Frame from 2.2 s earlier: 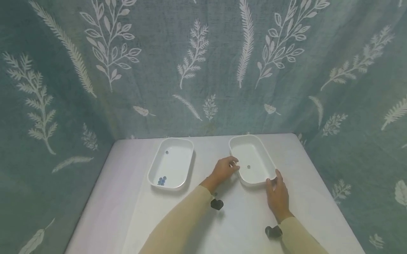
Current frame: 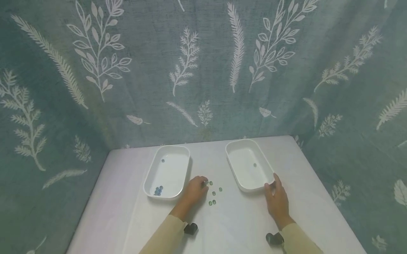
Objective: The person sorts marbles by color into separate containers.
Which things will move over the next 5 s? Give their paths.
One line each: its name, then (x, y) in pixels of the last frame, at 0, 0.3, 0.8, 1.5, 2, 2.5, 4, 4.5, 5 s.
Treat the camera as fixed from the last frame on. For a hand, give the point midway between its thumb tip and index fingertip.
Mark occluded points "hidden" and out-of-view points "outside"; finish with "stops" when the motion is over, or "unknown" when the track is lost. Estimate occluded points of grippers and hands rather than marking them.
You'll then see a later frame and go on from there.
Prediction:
green glass marble: (206, 183) (208, 180) (214, 180) (224, 177) (228, 175) (232, 174) (235, 182) (234, 182) (233, 165)
left hand: (203, 182) (206, 179) (214, 177) (224, 173) (230, 172) (232, 171) (238, 181) stops

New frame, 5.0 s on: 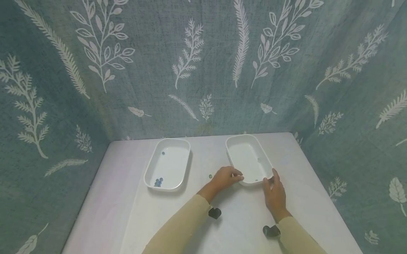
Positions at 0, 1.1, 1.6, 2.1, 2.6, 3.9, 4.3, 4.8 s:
green glass marble: (211, 176) (211, 176) (211, 176) (210, 176) (209, 175) (213, 174) (218, 172) (225, 171)
left hand: (237, 175) (213, 172) (207, 175) (206, 174) (206, 175) (211, 173) (216, 172) (223, 170)

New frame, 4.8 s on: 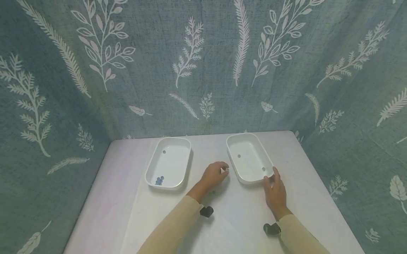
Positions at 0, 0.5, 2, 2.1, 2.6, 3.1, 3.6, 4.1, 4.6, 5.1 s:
green glass marble: (225, 169) (231, 168) (235, 162) (235, 161) (244, 152) stops
left hand: (223, 168) (229, 168) (232, 163) (233, 163) (232, 164) (228, 164) (221, 166) (214, 171) (211, 177) (209, 181)

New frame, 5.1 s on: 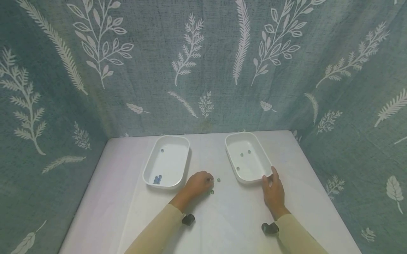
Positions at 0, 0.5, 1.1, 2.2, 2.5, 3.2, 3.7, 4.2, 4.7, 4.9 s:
green glass marble: (212, 183) (211, 181) (212, 178) (229, 170) (233, 169) (245, 174) (246, 172) (255, 150) stops
left hand: (208, 180) (209, 182) (211, 178) (227, 169) (230, 169) (237, 174) (235, 171) (234, 171) (222, 170) (217, 172)

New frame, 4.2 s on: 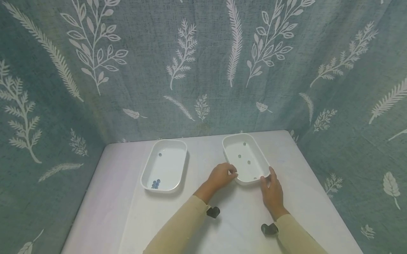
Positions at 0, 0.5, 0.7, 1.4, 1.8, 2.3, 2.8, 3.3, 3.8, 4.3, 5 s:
green glass marble: hidden hidden hidden (207, 195) (207, 195) (206, 194) (205, 192) (206, 187) (209, 181) (217, 176) (228, 171)
left hand: (231, 173) (220, 172) (215, 174) (205, 180) (202, 184) (204, 191) (203, 193) (204, 188) (208, 182) (215, 177) (226, 171)

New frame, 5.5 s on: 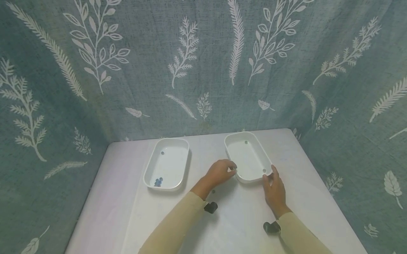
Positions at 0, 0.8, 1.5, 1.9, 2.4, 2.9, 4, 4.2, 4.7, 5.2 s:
green glass marble: (232, 169) (240, 173) (241, 175) (252, 156) (252, 156) hidden hidden hidden hidden hidden
left hand: (231, 170) (238, 173) (239, 175) (238, 175) (229, 175) (218, 178) (210, 186) (209, 188) (209, 192) (209, 191)

